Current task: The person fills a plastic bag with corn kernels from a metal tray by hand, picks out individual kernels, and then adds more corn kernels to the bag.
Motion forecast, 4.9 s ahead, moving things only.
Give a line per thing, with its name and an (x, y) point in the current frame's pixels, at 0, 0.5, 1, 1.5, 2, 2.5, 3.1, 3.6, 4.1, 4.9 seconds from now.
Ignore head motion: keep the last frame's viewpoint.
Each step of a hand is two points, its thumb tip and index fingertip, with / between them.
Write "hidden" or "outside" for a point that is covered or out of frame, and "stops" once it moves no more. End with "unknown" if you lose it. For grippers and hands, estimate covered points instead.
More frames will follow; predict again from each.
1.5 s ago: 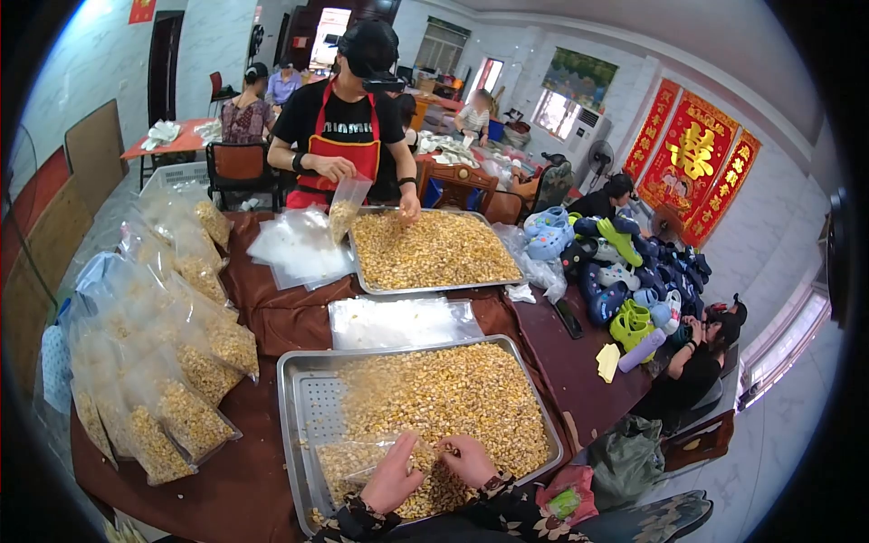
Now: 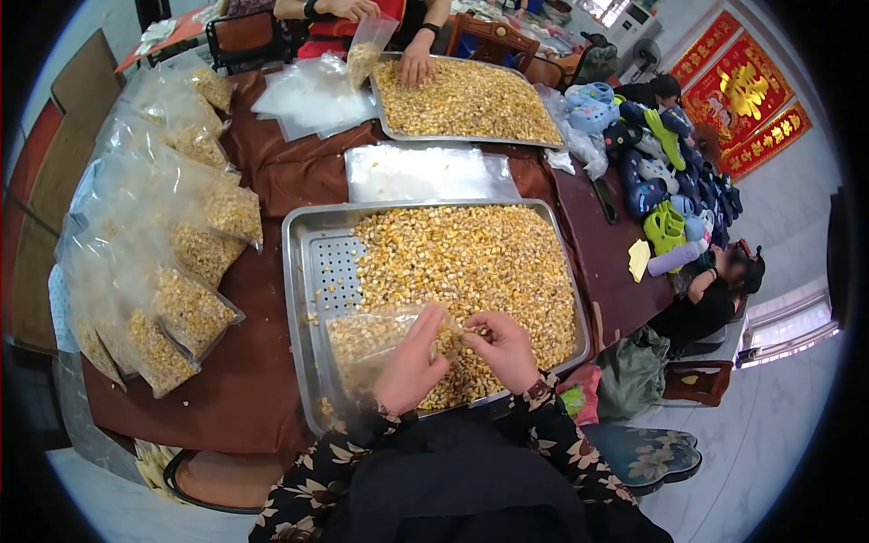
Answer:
clear plastic bag of corn kernels: hidden (406, 342) (383, 343) (397, 349) (419, 338) stops
right hand: (467, 339)/(469, 325) (471, 332)/(468, 326) (465, 352)/(463, 336) (450, 357)/(450, 314) (475, 323)/(476, 310) (466, 308)/(459, 290) (462, 332)/(456, 322) (468, 321)/(467, 308) (473, 327)/(469, 303) (478, 322)/(480, 297)

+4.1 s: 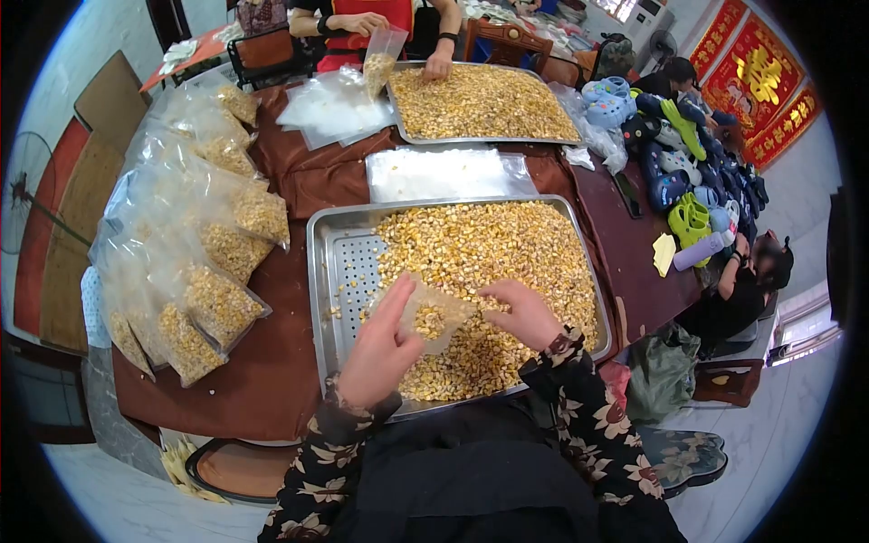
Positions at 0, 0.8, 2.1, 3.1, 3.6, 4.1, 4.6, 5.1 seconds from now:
clear plastic bag of corn kernels: (429, 319) (425, 319) (433, 315) (444, 320) (445, 320) (452, 316) (434, 329) (375, 333)
left hand: (414, 340)/(410, 283) (411, 339)/(407, 282) (415, 331)/(419, 277) (414, 336)/(435, 297) (413, 338)/(424, 285) (435, 333)/(430, 277) (431, 335)/(417, 282) (338, 352)/(345, 307)
right hand: (485, 315)/(481, 293) (478, 303)/(480, 279) (483, 287)/(483, 278) (556, 286)/(562, 275) (553, 278)/(550, 269) (491, 271)/(475, 257) (457, 307)/(438, 297) (511, 287)/(503, 282)

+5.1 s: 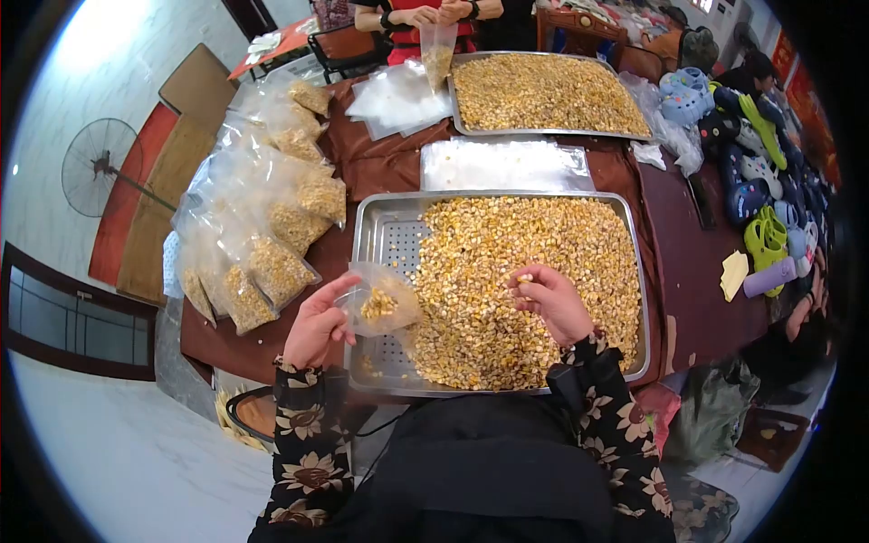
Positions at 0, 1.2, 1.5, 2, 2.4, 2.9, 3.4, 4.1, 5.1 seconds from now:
clear plastic bag of corn kernels: (379, 307) (428, 333) (439, 327) (437, 322) (433, 320) (398, 325) (403, 322) (392, 314) (407, 321)
handful of corn kernels: hidden hidden (550, 253) (450, 265) (516, 252) (542, 265) (417, 278) hidden hidden
left hand: (343, 317)/(357, 281) (386, 329)/(388, 286) (420, 324)/(422, 280) (429, 321)/(425, 277) (419, 319)/(411, 279) (380, 330)/(375, 276) (395, 325)/(396, 277) (369, 334)/(371, 283) (390, 332)/(393, 282)
right hand: (521, 284)/(515, 278) (577, 242)/(585, 234) (538, 234)/(537, 239) (449, 231)/(439, 244) (519, 223)/(509, 234) (550, 240)/(537, 246) (428, 242)/(414, 257) (522, 279)/(539, 249) (411, 310)/(400, 300)

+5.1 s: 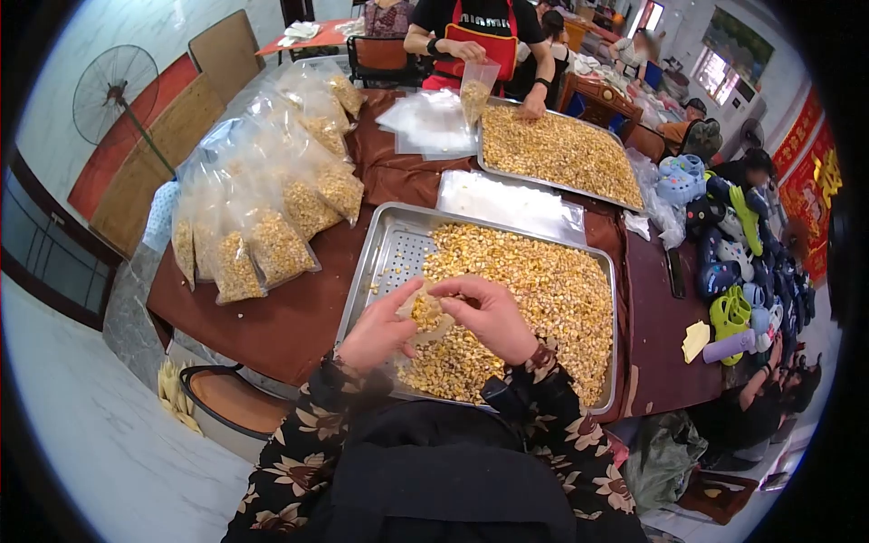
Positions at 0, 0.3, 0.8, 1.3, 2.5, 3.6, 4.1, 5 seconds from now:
right hand: (444, 302)/(433, 293) (470, 283)/(458, 272) (486, 281)/(479, 271) (479, 326)/(473, 318) (499, 336)/(505, 304) (461, 286)/(457, 275) (502, 329)/(503, 311) (459, 291)/(460, 277)

